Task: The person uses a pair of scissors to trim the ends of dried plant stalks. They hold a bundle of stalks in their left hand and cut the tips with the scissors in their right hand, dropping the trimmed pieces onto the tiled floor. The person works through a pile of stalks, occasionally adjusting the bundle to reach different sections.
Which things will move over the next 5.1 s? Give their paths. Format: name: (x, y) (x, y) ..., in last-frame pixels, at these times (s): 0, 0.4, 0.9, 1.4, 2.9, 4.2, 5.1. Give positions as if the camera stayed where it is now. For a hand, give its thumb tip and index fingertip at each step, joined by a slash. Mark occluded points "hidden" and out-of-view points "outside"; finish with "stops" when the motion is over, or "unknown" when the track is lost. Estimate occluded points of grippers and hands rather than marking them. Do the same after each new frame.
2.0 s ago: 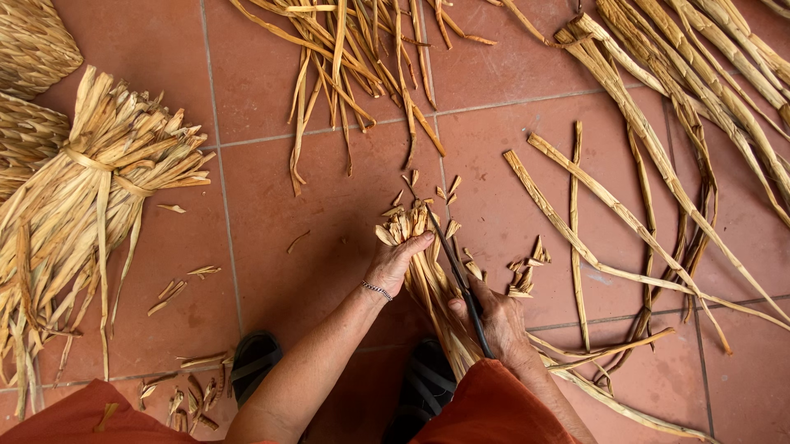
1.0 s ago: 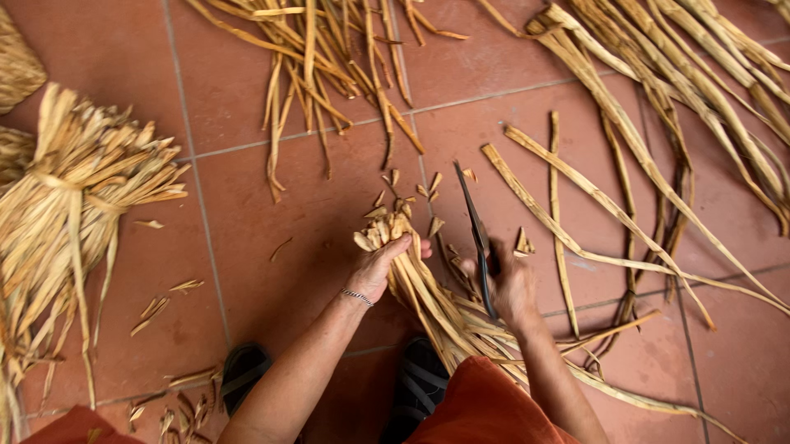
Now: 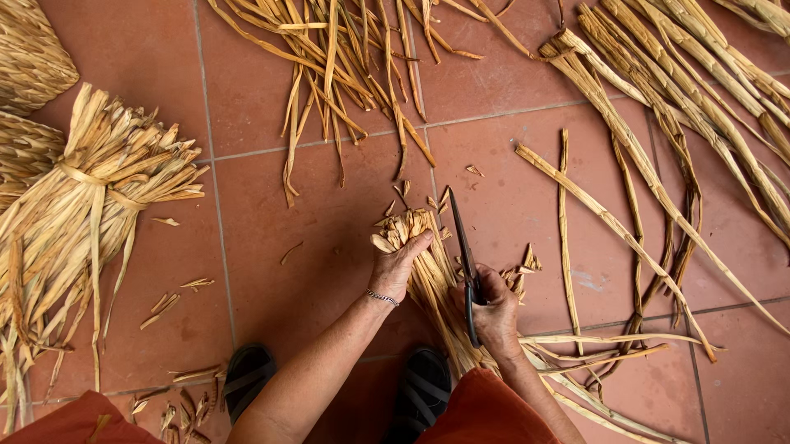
black-handled scissors: (469, 271) (469, 287) (461, 287) (526, 212) (465, 285) (578, 193) (482, 283)
untied bundle of dried stalks: (442, 302) (441, 305) (437, 303) (446, 315) (439, 307) (448, 321) (443, 307)
short thin dried stalk: (564, 241) (564, 241) (564, 241) (564, 241) (564, 241) (584, 242) hidden
left hand: (427, 236)/(424, 224) (427, 240)/(426, 227) (428, 241)/(426, 227) (425, 241)/(429, 238) (428, 242)/(425, 228) (424, 254)/(425, 245) (422, 238)/(428, 234)
right hand: (456, 287)/(467, 267) (457, 309)/(480, 273) (447, 303)/(472, 272) (517, 229)/(539, 212) (453, 305)/(477, 268) (576, 212)/(589, 199) (466, 306)/(471, 281)

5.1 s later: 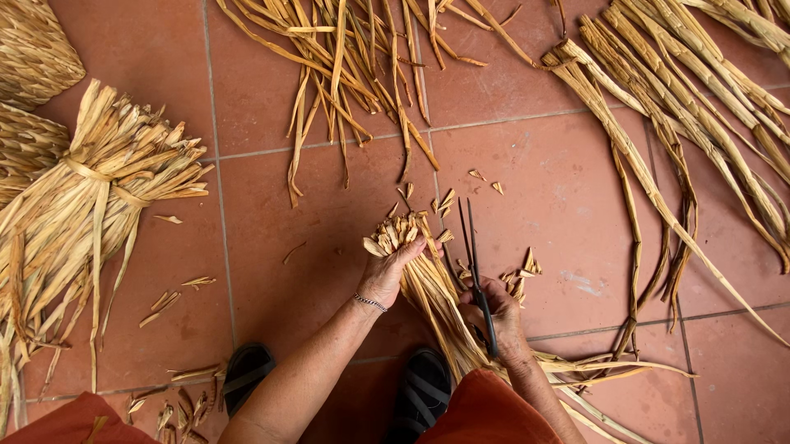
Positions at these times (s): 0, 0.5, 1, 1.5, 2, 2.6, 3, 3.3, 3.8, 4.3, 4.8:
black-handled scissors: (478, 286) (466, 288) (460, 286) (460, 276) (634, 140) (597, 171) (535, 252) (469, 223) (463, 261) (458, 285) (454, 283)
long tapered dried stalk: (658, 201) (658, 201) (658, 201) (658, 201) (682, 191) (629, 240) (591, 305) (568, 290) (515, 332) hidden hidden
crooked dried stalk: (633, 222) (633, 222) (633, 222) (633, 222) (618, 225) (602, 227) (568, 266) (540, 264) stops
slender dried stalk: hidden hidden hidden hidden hidden hidden (535, 207) (558, 241) stops
left hand: (419, 240)/(426, 236) (428, 249)/(424, 240) (430, 250)/(430, 243) (429, 247)/(429, 244) (420, 250)/(421, 240) (416, 244)/(416, 241) (404, 251)/(406, 251) (404, 250)/(404, 249) (410, 235)/(413, 225) (422, 246)/(418, 232) (425, 251)/(424, 238)
right hand: (462, 308)/(467, 284) (460, 311)/(463, 276) (454, 302)/(454, 287) (460, 287)/(455, 278) (625, 159)/(645, 147) (598, 184)/(607, 176) (541, 270)/(548, 255) (481, 240)/(484, 217) (451, 281)/(462, 259) (453, 310)/(472, 275) (445, 307)/(465, 270)

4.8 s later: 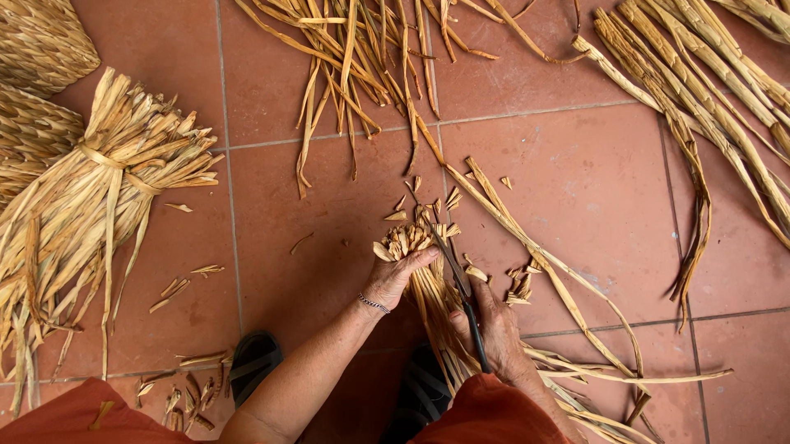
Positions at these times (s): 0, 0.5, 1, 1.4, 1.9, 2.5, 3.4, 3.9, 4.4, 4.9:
black-handled scissors: (462, 286) (491, 263) (514, 213) (492, 272) (471, 283) (466, 275) (503, 221) (479, 280) (472, 278) (491, 265)
untied bundle of dried stalks: (438, 314) (443, 315) (439, 312) (444, 304) (442, 303) (440, 305) (445, 306) (448, 299) (446, 304) (451, 305)
crooked dried stalk: (549, 274) (549, 274) (562, 283) (482, 302) hidden hidden hidden hidden hidden hidden
slender dried stalk: (559, 266) (559, 266) (559, 266) (559, 266) (559, 266) (559, 266) (534, 281) hidden hidden hidden
left hand: (433, 252)/(433, 239) (424, 248)/(431, 241) (423, 247)/(422, 243) (420, 230)/(425, 219) (429, 239)/(426, 227) (435, 246)/(433, 232) (424, 244)/(426, 241) (433, 240)/(429, 224) (439, 249)/(433, 234) (436, 247)/(430, 231)
right hand: (451, 311)/(474, 273) (477, 276)/(497, 260) (515, 234)/(524, 217) (480, 300)/(485, 275) (462, 317)/(470, 289) (454, 305)/(476, 264) (495, 238)/(511, 218) (466, 305)/(477, 271) (471, 307)/(478, 269) (478, 279)/(489, 255)

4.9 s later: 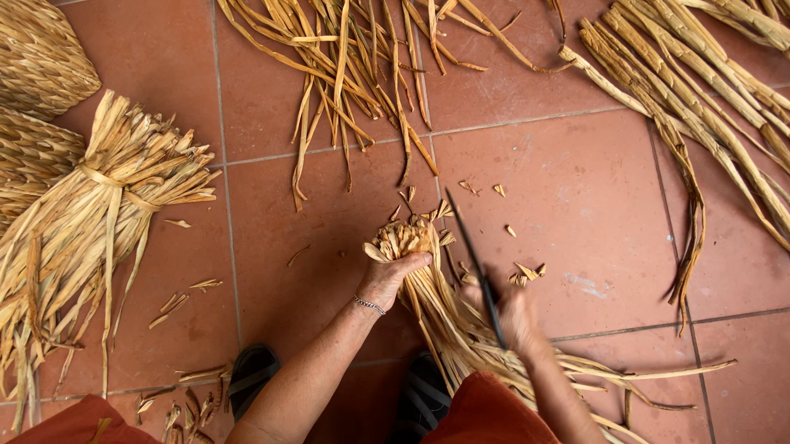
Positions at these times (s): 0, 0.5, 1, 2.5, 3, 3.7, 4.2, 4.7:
black-handled scissors: (480, 274) (525, 204) (506, 202) (506, 202) (506, 202) (506, 202) (538, 192) (549, 205)
untied bundle of dried stalks: (442, 314) (451, 284) (417, 258) (286, 194) (336, 186) (322, 198) (319, 186) (297, 173)
left hand: (426, 257)/(420, 241) (403, 203)/(398, 191) (387, 158)/(379, 147) (129, 230)/(127, 230) (251, 253)/(247, 268) (377, 189)/(373, 131) (364, 164)/(361, 172) (335, 143)/(343, 147)
right hand: (468, 288)/(478, 264) (514, 223)/(546, 193) (419, 291)/(387, 219) (356, 187)/(338, 154) (396, 162)/(397, 156) (422, 157)/(419, 134) (564, 207)/(585, 185) (551, 221)/(568, 207)

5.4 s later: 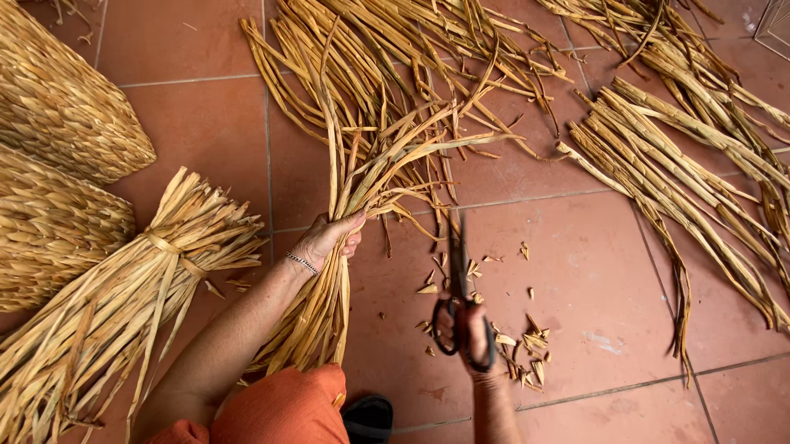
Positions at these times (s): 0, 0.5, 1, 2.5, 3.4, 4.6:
black-handled scissors: (459, 294) (438, 269) (444, 279) (420, 290) (417, 279) (449, 274)
untied bundle of dried stalks: (331, 253) (330, 251) (312, 247) (287, 250) (305, 258) (315, 254)
left hand: (363, 213)/(373, 223) (362, 220)/(371, 227) (328, 216)/(329, 232) (302, 220)/(323, 224) (332, 238)/(336, 250) (346, 250)/(347, 253)
right hand: (484, 304)/(438, 294) (436, 270)/(419, 264) (462, 277)/(422, 267) (422, 297)/(399, 299) (407, 291)/(411, 268) (448, 283)/(437, 258)

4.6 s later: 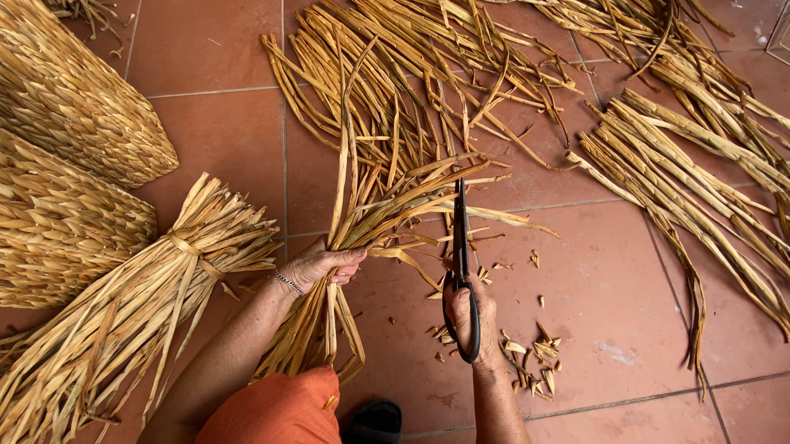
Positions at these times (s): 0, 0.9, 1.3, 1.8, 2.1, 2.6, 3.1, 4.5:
black-handled scissors: (460, 271) (456, 275) (460, 281) (472, 267) (469, 279) (434, 291) (457, 283) (468, 273)
untied bundle of dried stalks: (333, 257) (331, 263) (331, 262) (333, 268) (330, 268) (324, 269) (325, 268) (316, 263)
left hand: (363, 254)/(364, 257) (364, 255)/(362, 259) (362, 247)/(357, 259) (367, 262)/(360, 266) (365, 248)/(359, 264) (350, 230)/(350, 256) (356, 246)/(352, 264) (341, 254)/(340, 268)
right hand: (461, 286)/(451, 263) (470, 293)/(436, 267) (460, 295)/(440, 273) (473, 286)/(463, 259) (456, 298)/(460, 274) (421, 318)/(448, 282) (453, 299)/(444, 286) (470, 281)/(467, 270)

